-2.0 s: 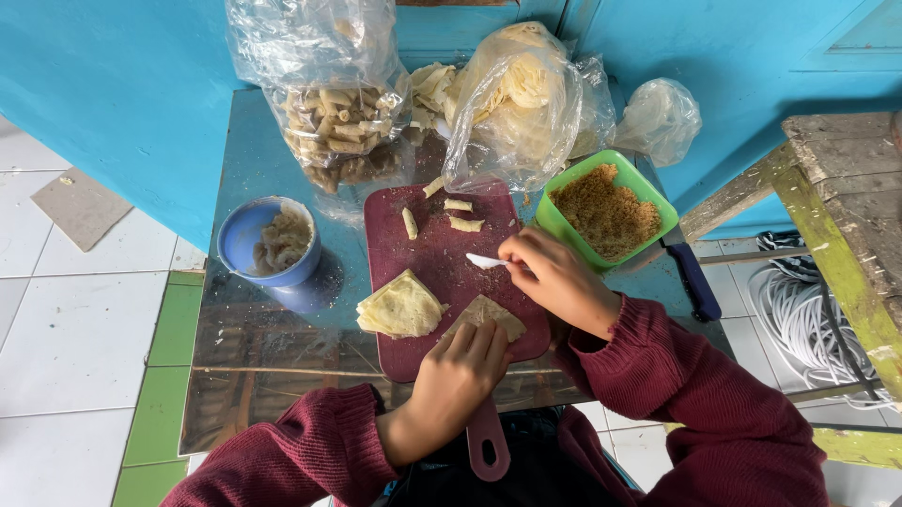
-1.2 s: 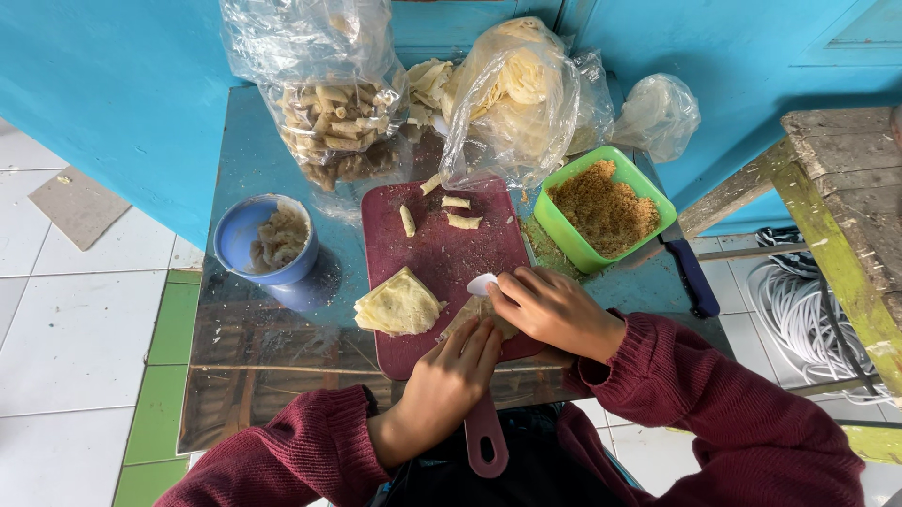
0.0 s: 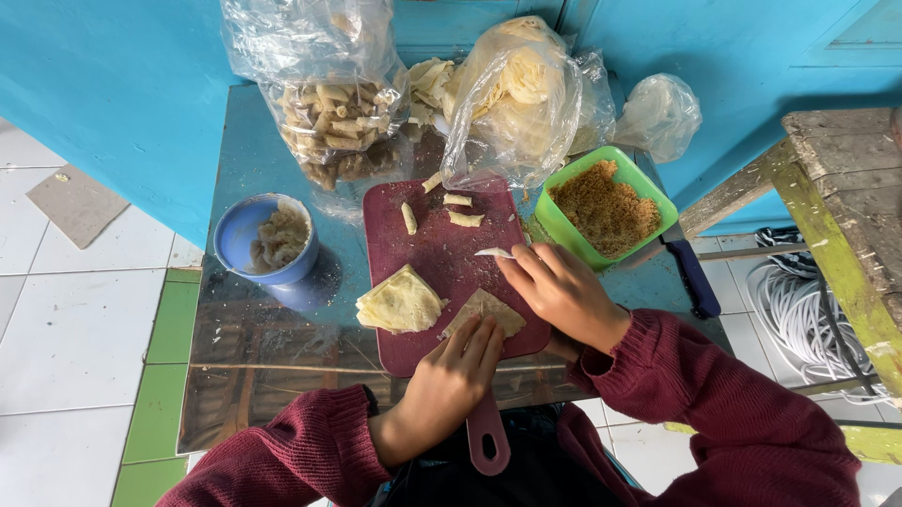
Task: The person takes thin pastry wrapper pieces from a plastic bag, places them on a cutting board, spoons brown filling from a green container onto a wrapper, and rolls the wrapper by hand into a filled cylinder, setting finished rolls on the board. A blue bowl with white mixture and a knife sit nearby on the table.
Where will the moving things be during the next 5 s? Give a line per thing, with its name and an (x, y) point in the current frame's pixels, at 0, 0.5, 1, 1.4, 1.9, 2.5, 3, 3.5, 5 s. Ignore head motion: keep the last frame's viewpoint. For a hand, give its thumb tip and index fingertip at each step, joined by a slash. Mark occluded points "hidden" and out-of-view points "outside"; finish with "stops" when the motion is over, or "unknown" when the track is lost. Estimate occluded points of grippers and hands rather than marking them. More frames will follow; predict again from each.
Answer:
left hand: (476, 365)/(493, 324) (478, 355)/(485, 326) (470, 338)/(453, 328) (475, 340)/(457, 317) (485, 341)/(458, 310) (480, 340)/(457, 302) (473, 326)/(460, 298) (479, 325)/(470, 311) (476, 331)/(474, 322)
right hand: (528, 276)/(504, 254) (607, 213)/(613, 202) (599, 228)/(595, 223) (579, 229)/(581, 225) (487, 336)/(480, 323) (494, 327)/(488, 321) (494, 327)/(491, 320) (513, 323)/(521, 312) (495, 333)/(494, 323)

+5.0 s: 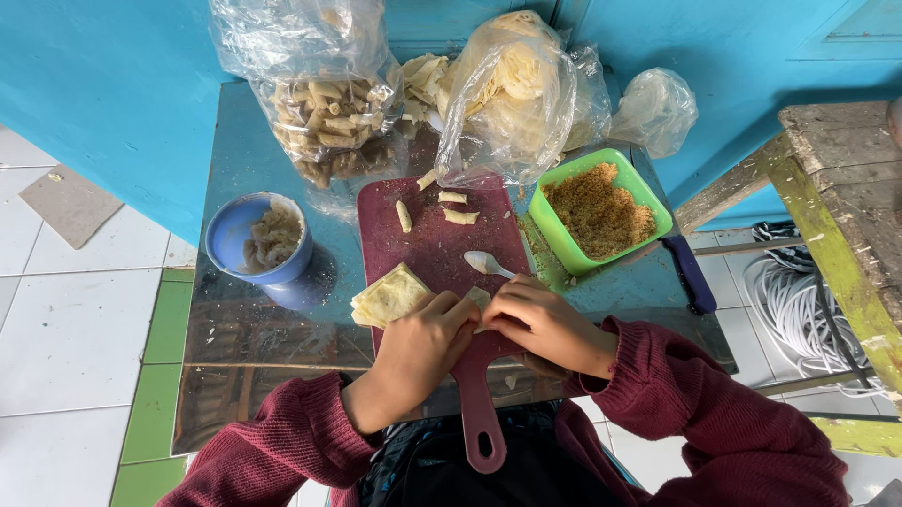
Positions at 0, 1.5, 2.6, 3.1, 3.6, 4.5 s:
thin pastry wrapper: (478, 306) (474, 298) (470, 209) (479, 226) stops
thin pastry wrapper: hidden hidden hidden hidden (412, 299) (475, 307)
left hand: (472, 328)/(470, 319) (456, 329)/(469, 299) (420, 329)/(412, 290) (437, 329)/(422, 305) (404, 299)/(400, 293) (482, 354)/(488, 315)
right hand: (491, 330)/(491, 320) (496, 319)/(486, 301) (462, 258)/(451, 231) (451, 318)/(437, 311) (453, 314)/(430, 304) (500, 277)/(505, 264)

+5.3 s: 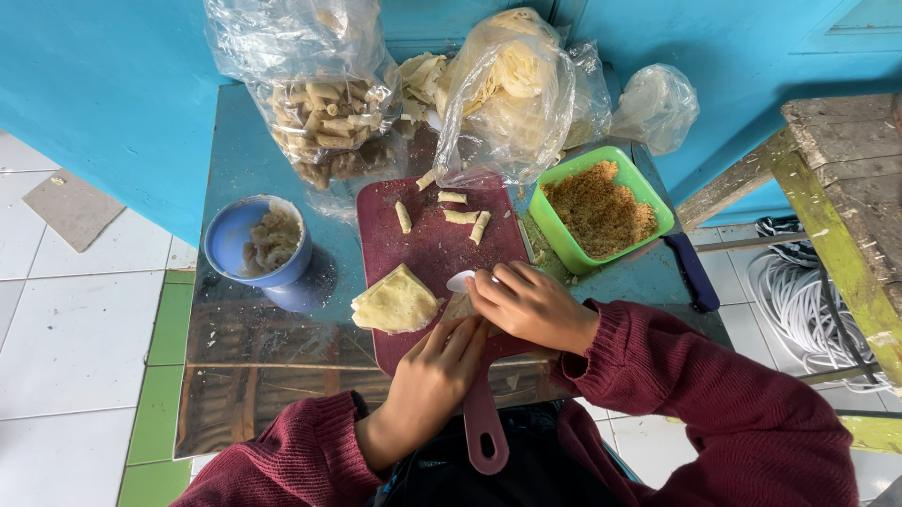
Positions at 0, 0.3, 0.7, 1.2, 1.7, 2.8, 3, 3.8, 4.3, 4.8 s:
white plastic spoon: (467, 282) (482, 255) (525, 262) stops
thin pastry wrapper: (459, 308) (477, 308) (481, 306) (492, 310) (487, 317) (476, 313) (489, 318) (484, 317) (481, 313) (479, 309)
left hand: (466, 360)/(483, 318) (466, 363)/(482, 318) (484, 346)/(488, 317) (493, 341)/(497, 325) (466, 338)/(443, 325) (480, 332)/(458, 306) (484, 334)/(464, 310) (481, 334)/(473, 314) (483, 337)/(471, 314) (460, 351)/(474, 331)
right hand: (493, 296)/(478, 281) (500, 273)/(488, 256) (538, 264)/(540, 257) (584, 234)/(581, 222) (585, 218)/(584, 211) (488, 329)/(485, 319) (515, 317)/(519, 307) (501, 324)/(501, 309) (498, 336)/(488, 324) (496, 356)/(489, 330)

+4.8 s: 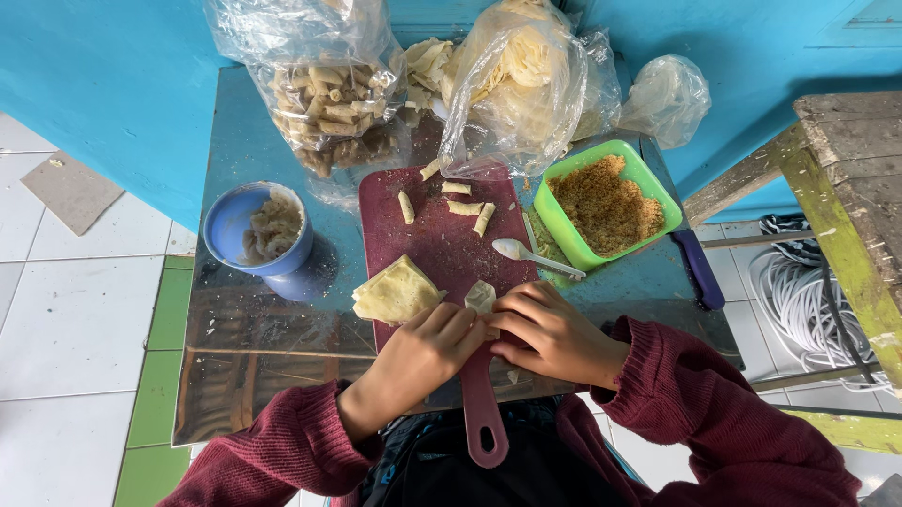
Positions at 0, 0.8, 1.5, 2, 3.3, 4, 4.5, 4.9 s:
thin pastry wrapper: (481, 301) (481, 295) (481, 292) (480, 289) (418, 200) stops
left hand: (461, 343)/(474, 323) (469, 317)/(474, 305) (470, 309)/(474, 295) (457, 318)/(471, 290) (424, 318)/(424, 298) (438, 326)/(419, 295) (423, 307)/(413, 299) (407, 299)/(402, 288)
right hand: (496, 349)/(490, 323) (493, 317)/(490, 308) (493, 308)/(490, 299) (493, 308)/(487, 294) (469, 262)/(464, 248) (450, 303)/(449, 297) (451, 298)/(440, 294) (452, 308)/(427, 299)

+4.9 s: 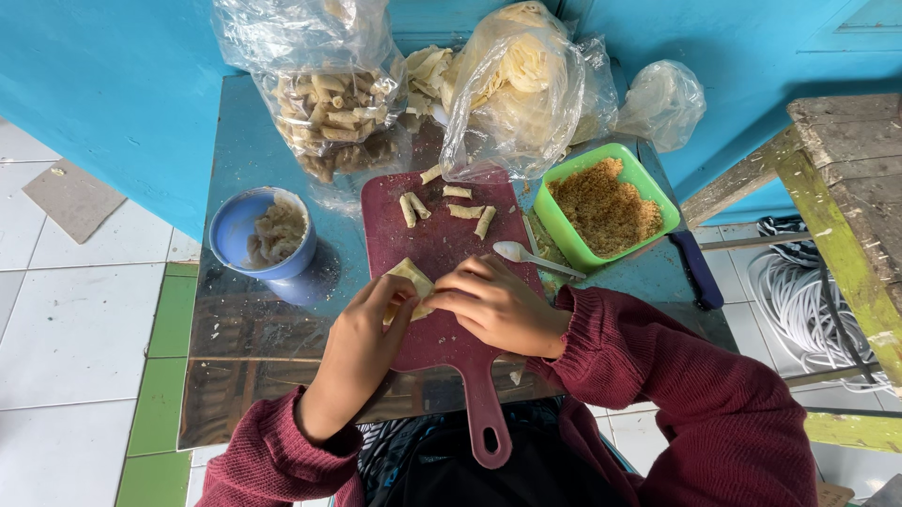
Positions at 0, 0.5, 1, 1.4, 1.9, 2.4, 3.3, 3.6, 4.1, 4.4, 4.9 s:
white plastic spoon: (531, 259) (531, 259) (516, 254) (517, 255) (498, 264) (490, 274) (483, 270) (501, 244) (519, 257) stops
thin pastry wrapper: (410, 286) (358, 274) (467, 285) (490, 295) (487, 298) (479, 302) (477, 302) (485, 300) stops
left hand: (409, 303)/(404, 292) (329, 265)/(325, 257) (461, 291)/(451, 288) (503, 320)/(496, 307) (486, 352)/(502, 323) (482, 356)/(501, 322) (485, 354)/(500, 324) (485, 355)/(500, 324) (451, 335)/(458, 306) (448, 325)/(435, 301) (455, 325)/(447, 302)
right hand: (454, 311)/(429, 302) (455, 312)/(426, 300) (525, 259)/(520, 248) (530, 265)/(527, 250) (517, 270)/(517, 264) (514, 287)/(503, 276) (503, 288)/(489, 270) (517, 267)/(506, 251) (586, 222)/(581, 206) (590, 226)/(586, 215) (581, 216)/(583, 212)

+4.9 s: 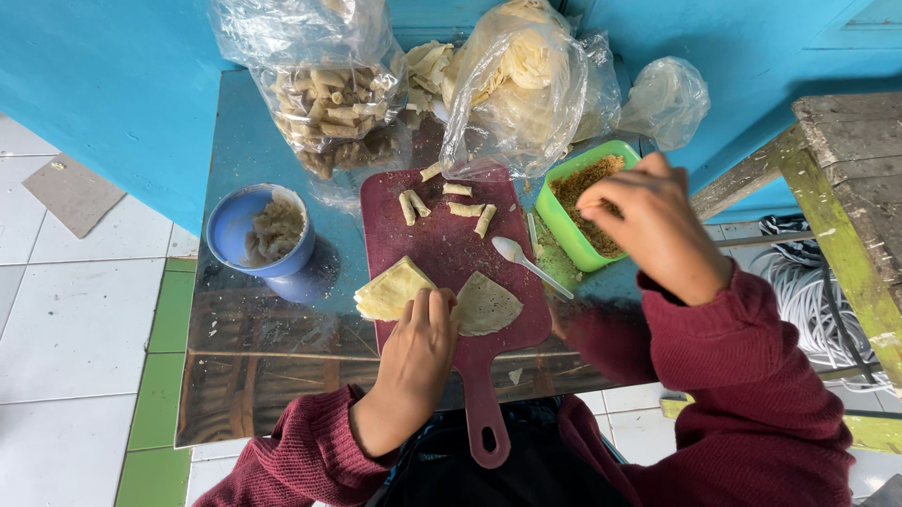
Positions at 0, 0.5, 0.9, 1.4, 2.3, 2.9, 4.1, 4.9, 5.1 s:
thin pastry wrapper: (485, 304) (472, 300) (472, 302) (474, 301) (486, 299) (481, 300) (479, 294) stops
left hand: (455, 323)/(447, 300) (458, 326)/(446, 303) (448, 326)/(445, 300) (465, 316)/(450, 287) (482, 329)/(485, 312) (466, 352)/(486, 317) (467, 333)/(473, 315) (469, 327)/(473, 307) (468, 315)/(470, 303)
right hand: (583, 215)/(585, 211) (480, 319)/(474, 305) (486, 321)/(475, 308) (487, 314)/(476, 304) (509, 306)/(518, 296) (505, 312)/(497, 301) (493, 333)/(489, 318) (488, 325)/(487, 313) (489, 318)/(488, 308)

